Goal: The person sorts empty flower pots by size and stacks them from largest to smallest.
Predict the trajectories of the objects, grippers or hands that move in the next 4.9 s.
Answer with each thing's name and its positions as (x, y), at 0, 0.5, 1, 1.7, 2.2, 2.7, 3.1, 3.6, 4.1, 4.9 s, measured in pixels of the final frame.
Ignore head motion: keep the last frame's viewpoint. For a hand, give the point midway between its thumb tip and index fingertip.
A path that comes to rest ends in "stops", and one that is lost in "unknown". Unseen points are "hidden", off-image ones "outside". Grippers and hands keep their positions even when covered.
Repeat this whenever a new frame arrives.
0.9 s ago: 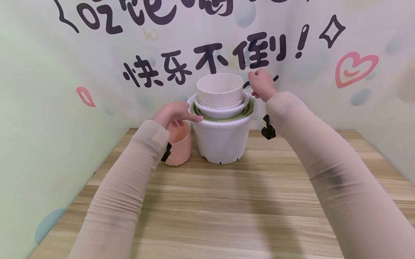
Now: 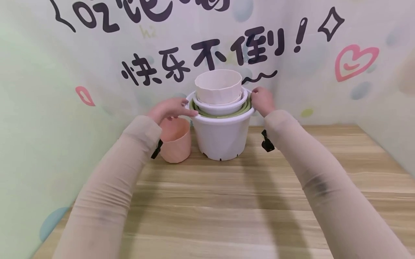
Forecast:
pink ribbed flower pot: (174, 140) (174, 140) (173, 139) (167, 135) (155, 111) (160, 77) (165, 45) (206, 43) (220, 60) (220, 71)
left hand: (190, 109) (154, 126) (152, 136) (146, 129) (132, 105) unknown

